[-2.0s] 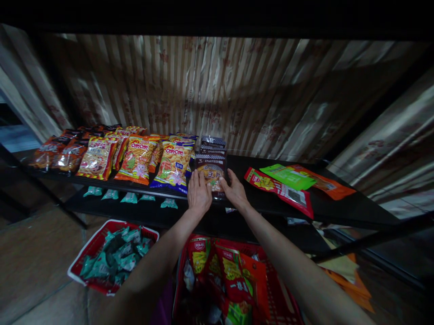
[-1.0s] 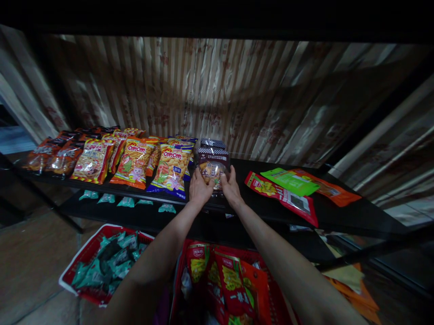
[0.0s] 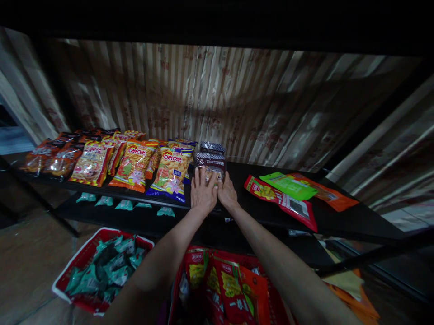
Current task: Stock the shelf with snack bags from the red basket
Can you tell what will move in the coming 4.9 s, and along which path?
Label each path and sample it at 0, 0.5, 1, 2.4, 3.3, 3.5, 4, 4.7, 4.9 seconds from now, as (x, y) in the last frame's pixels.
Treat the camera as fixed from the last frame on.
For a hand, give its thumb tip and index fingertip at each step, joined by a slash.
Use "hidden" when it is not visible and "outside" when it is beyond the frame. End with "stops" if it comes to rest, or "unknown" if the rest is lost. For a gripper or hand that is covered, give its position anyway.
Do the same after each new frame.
right hand: (222, 186)/(227, 179) (226, 183)/(230, 175) (202, 168)/(202, 162) (199, 161)/(206, 154) stops

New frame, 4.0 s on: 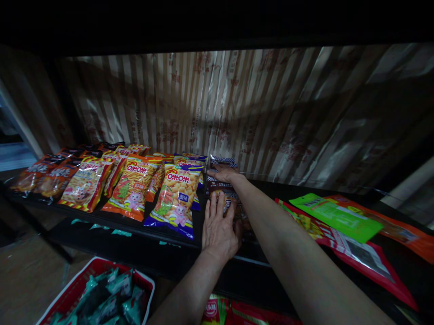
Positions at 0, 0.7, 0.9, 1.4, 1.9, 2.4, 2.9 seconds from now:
left hand: (240, 230)/(236, 208) (240, 231)/(236, 209) (236, 230)/(235, 209) (231, 230)/(234, 210) (231, 227)/(232, 207) (233, 230)/(235, 213) (252, 287)/(256, 263)
right hand: (208, 177)/(214, 171) (208, 177)/(215, 171) (209, 176)/(216, 170) (211, 174)/(216, 170) (233, 170)/(232, 171) (280, 244)/(269, 225) outside/(265, 302)

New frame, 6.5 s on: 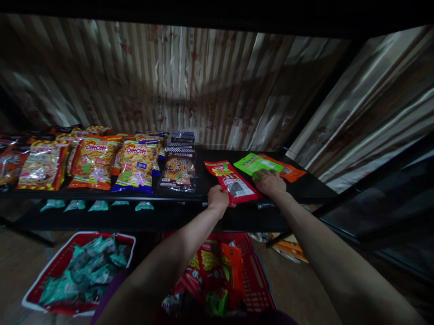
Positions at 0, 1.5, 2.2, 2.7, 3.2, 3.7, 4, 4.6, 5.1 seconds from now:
red onion stick snack bag: (231, 181) (228, 219) (221, 219) (220, 216) (221, 216) (220, 213) (221, 208) (224, 209) (231, 209)
left hand: (233, 194)/(230, 197) (214, 222)/(217, 227) (207, 217)/(209, 221) (205, 213)/(208, 217) (206, 213)/(209, 218) unknown

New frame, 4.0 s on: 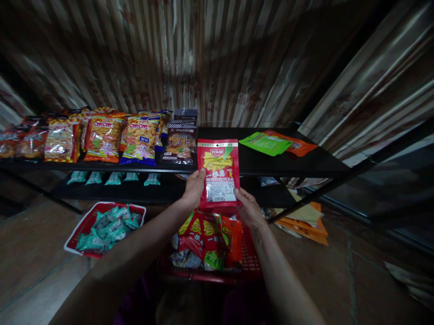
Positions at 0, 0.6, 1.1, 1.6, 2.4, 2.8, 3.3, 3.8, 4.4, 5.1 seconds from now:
red onion stick snack bag: (218, 174) (221, 175) (227, 173) (245, 178) (221, 183) (220, 182) (220, 182) (220, 182) (224, 178) (227, 173)
left hand: (207, 173)/(209, 179) (209, 178)/(213, 181) (219, 179)/(222, 184) (242, 198)/(247, 198) (212, 172)/(210, 174) (211, 169)/(208, 170) (208, 168)/(204, 170) (205, 174)/(205, 176) (216, 204)/(214, 202) (218, 195)/(217, 193)
right hand: (236, 197)/(231, 193) (243, 195)/(235, 195) (239, 201)/(236, 186) (244, 203)/(247, 190) (236, 203)/(230, 198) (233, 201)/(229, 196) (233, 201)/(228, 197) (233, 201)/(228, 197) (237, 196)/(234, 192) (238, 208)/(242, 190)

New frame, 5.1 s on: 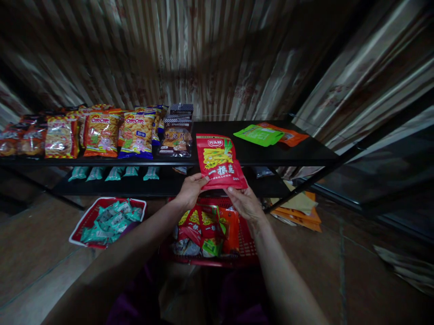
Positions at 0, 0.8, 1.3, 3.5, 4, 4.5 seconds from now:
red onion stick snack bag: (220, 162) (221, 153) (223, 151) (208, 123) stops
left hand: (212, 184)/(211, 183) (210, 179)/(211, 177) (212, 172)/(213, 176) (218, 139)/(211, 136) (224, 153)/(228, 145) (205, 222)/(209, 218)
right hand: (230, 195)/(235, 179) (236, 188)/(238, 180) (240, 182)/(240, 177) (223, 133)/(222, 137) (225, 138)/(226, 137) (203, 193)/(203, 193)

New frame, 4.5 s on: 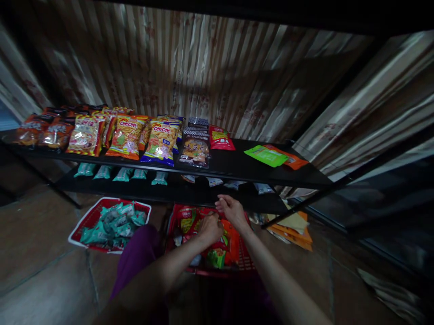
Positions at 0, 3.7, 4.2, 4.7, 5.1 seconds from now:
red onion stick snack bag: (212, 233) (212, 233) (211, 233) (209, 236) (219, 243)
left hand: (219, 232)/(221, 228) (254, 243)/(256, 240) (220, 252)/(222, 252) (201, 246)/(193, 239) (211, 248)/(205, 240)

